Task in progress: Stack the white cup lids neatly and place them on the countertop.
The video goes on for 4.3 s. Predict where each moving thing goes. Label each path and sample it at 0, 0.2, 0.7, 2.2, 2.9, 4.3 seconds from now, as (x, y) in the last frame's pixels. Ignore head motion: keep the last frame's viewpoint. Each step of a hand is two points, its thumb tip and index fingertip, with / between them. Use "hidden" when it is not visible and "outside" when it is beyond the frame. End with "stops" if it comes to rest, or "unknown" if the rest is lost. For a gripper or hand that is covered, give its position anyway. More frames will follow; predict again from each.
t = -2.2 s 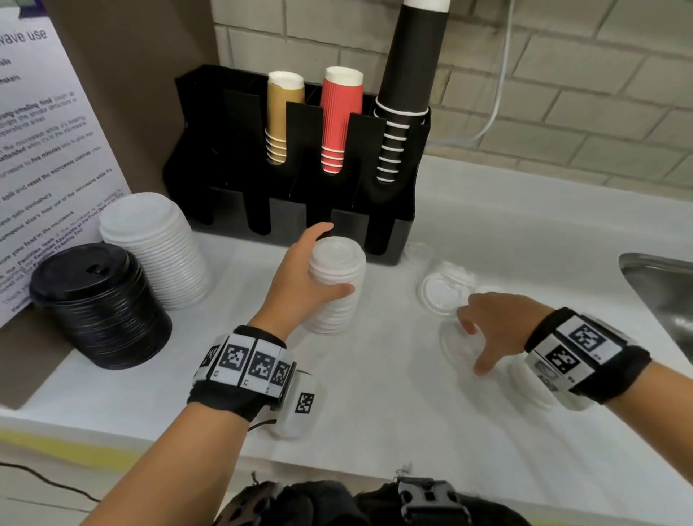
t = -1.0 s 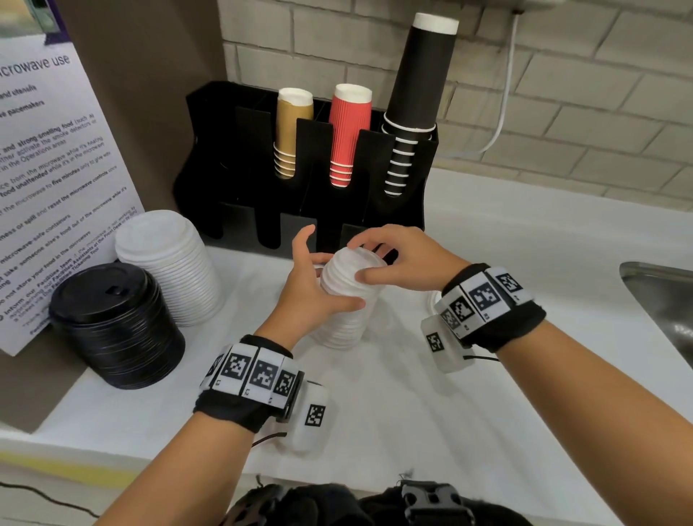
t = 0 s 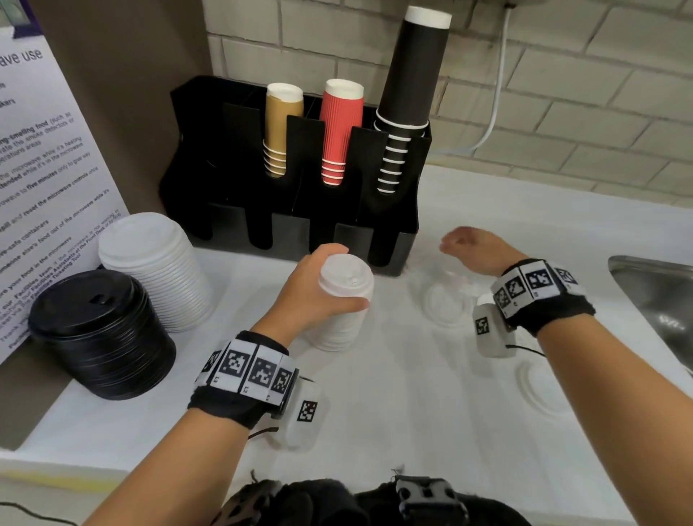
small white lid: hidden hidden (431, 233) (415, 250) (400, 237) (352, 275)
right hand: (437, 245)/(440, 244) (435, 272)/(454, 265) (418, 238)/(429, 225) (401, 263)/(409, 239) (405, 231)/(412, 219) (431, 321)/(434, 284)

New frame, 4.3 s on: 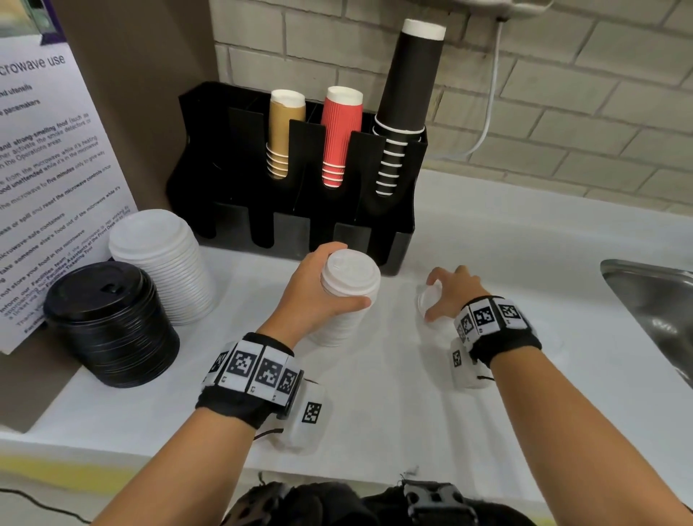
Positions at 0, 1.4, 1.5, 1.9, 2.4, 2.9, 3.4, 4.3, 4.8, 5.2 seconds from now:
small white lid: (431, 300) (347, 263) (348, 265) (350, 263) (348, 265) hidden hidden hidden hidden hidden
small white lid: hidden hidden (437, 288) (441, 289) (411, 235) (349, 261) (345, 262) (348, 260) (347, 260) hidden
small white lid: hidden hidden hidden hidden hidden (486, 310) (486, 310) (451, 306) (435, 242) (354, 245)
left hand: (367, 300)/(347, 248) (367, 299)/(345, 245) (366, 299)/(345, 246) (369, 296)/(346, 245) (364, 289)/(343, 247) (366, 289)/(337, 240) (363, 289)/(349, 243) (364, 280)/(350, 241) (364, 286)/(338, 236) (366, 286)/(323, 223)
right hand: (427, 319)/(430, 283) (338, 270)/(335, 240) (374, 235)/(376, 229) (428, 304)/(429, 271) (398, 243)/(430, 225) (348, 279)/(348, 245) (354, 273)/(352, 255) (449, 314)/(454, 312) (430, 246)/(447, 218) (358, 269)/(363, 245)

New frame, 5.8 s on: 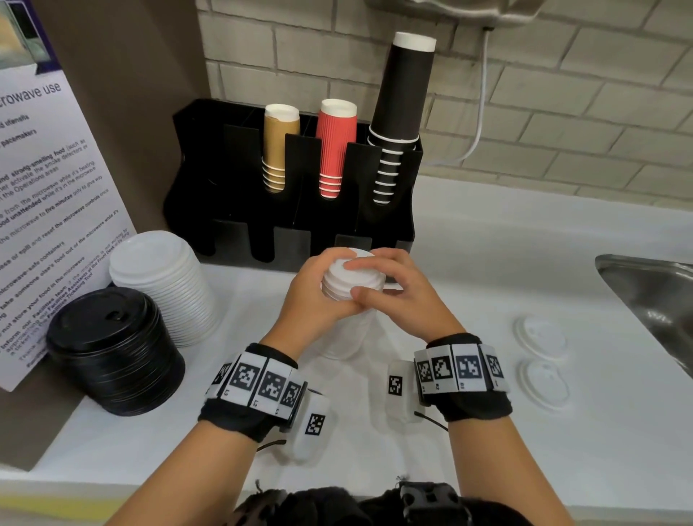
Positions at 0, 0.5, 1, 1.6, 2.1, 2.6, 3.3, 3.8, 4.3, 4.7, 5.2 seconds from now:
tall stack of small white lids: (348, 309) (349, 306) (347, 305) (340, 304) (340, 323) (340, 340) (354, 303) (348, 307) stops
large white lid: (540, 337) (523, 320) (510, 307) (246, 183) (121, 236) (134, 251) (147, 254) stops
small white lid: (545, 384) hidden hidden hidden hidden hidden hidden (533, 385) (382, 280) (359, 284) (357, 282)
left hand: (372, 301)/(355, 253) (373, 289)/(358, 257) (370, 293)/(356, 255) (371, 292)/(343, 246) unknown
right hand: (351, 292)/(347, 265) (508, 322)/(522, 312) (501, 317)/(514, 288) (259, 187)/(251, 156) (121, 251)/(106, 221) (130, 274)/(119, 233) (468, 313)/(501, 302) (516, 367)/(526, 357) (375, 272)/(377, 235) (345, 282)/(347, 249) (341, 289)/(337, 245)

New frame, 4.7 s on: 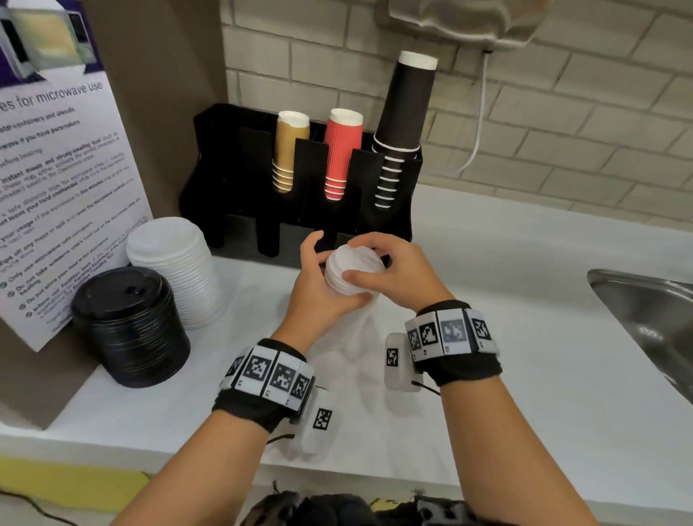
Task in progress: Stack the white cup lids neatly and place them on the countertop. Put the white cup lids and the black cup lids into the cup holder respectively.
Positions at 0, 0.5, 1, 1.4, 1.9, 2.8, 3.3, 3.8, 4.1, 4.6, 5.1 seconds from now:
tall stack of small white lids: (346, 302) (346, 298) (353, 293) (404, 274) (407, 270) (340, 241) stops
small white lid: (355, 268) (354, 268) (360, 260) (412, 242) (411, 240) hidden hidden hidden hidden hidden hidden
short stack of white lids: hidden hidden hidden hidden hidden (295, 230) (257, 224) (249, 175) (249, 208) (257, 233) (253, 227)
left hand: (371, 293)/(321, 233) (370, 294)/(323, 234) (332, 257)/(333, 295) (375, 257)/(378, 284) (341, 258)/(347, 269) (278, 207)/(312, 209) (249, 203)/(288, 207) (249, 234)/(270, 243) (255, 249)/(278, 263) (257, 249)/(280, 261) (280, 249)/(292, 252)
right hand: (344, 274)/(348, 244) (341, 280)/(338, 241) (351, 284)/(343, 238) (401, 262)/(397, 225) (403, 268)/(396, 222) (300, 250)/(287, 201) (267, 258)/(260, 205) (263, 206)/(260, 164) (266, 236)/(261, 194) (267, 244)/(269, 223) (385, 246)/(419, 222)

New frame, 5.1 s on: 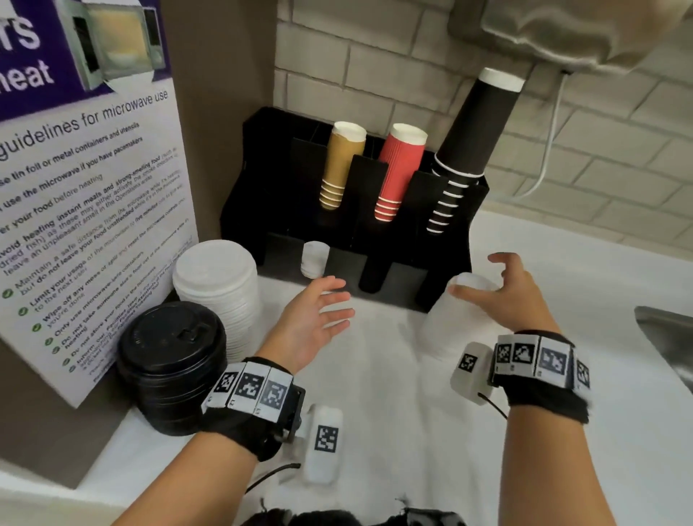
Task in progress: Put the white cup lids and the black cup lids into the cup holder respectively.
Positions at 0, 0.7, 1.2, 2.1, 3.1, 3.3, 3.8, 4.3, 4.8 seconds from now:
short stack of white lids: hidden (462, 271) (385, 286) (399, 298) (401, 294) (392, 291) (377, 278) (347, 250) (336, 233)
left hand: (335, 280)/(346, 284) (374, 288)/(369, 270) (395, 316)/(376, 253) (399, 326)/(382, 258) (408, 323)/(395, 252) (405, 321)/(388, 249) (393, 314)/(369, 243) (377, 285)/(333, 210) (366, 270)/(306, 194)
right hand: (449, 284)/(485, 258) (437, 279)/(471, 241) (372, 291)/(373, 247) (385, 309)/(381, 263) (387, 296)/(379, 250) (380, 295)/(380, 249) (365, 303)/(366, 251) (336, 274)/(332, 225) (330, 246)/(320, 207)

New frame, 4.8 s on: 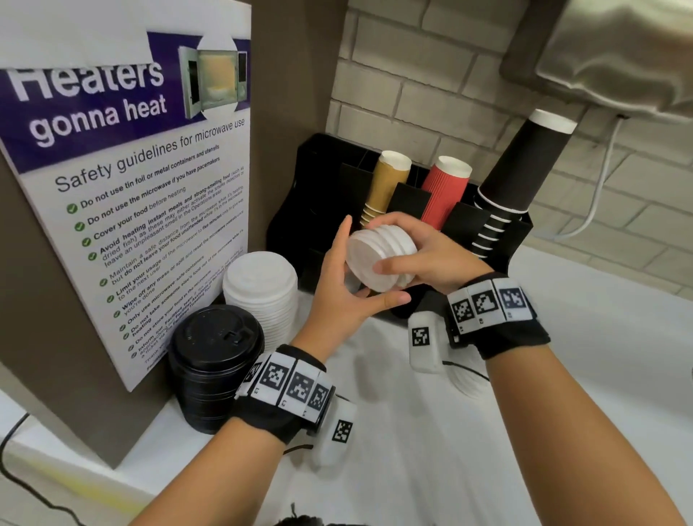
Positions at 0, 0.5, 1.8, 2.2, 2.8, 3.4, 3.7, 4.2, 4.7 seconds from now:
short stack of white lids: (381, 257) (365, 256) (346, 252) (343, 267) (348, 266) (362, 264) stops
short stack of white lids: hidden hidden hidden hidden hidden hidden (502, 334) (511, 330) (426, 316)
left hand: (406, 296)/(354, 217) (391, 283)/(359, 224) (387, 335)/(374, 320) (388, 336)/(376, 321) (390, 341)/(379, 325) (392, 322)/(386, 312) (398, 324)/(392, 314) (407, 332)/(401, 318) (434, 347)/(421, 275)
right hand: (372, 269)/(366, 230) (352, 268)/(338, 234) (350, 277)/(348, 236) (349, 293)/(343, 251) (349, 278)/(356, 255) (481, 277)/(494, 265) (474, 345)/(512, 319) (485, 343)/(520, 315) (417, 329)/(422, 283)

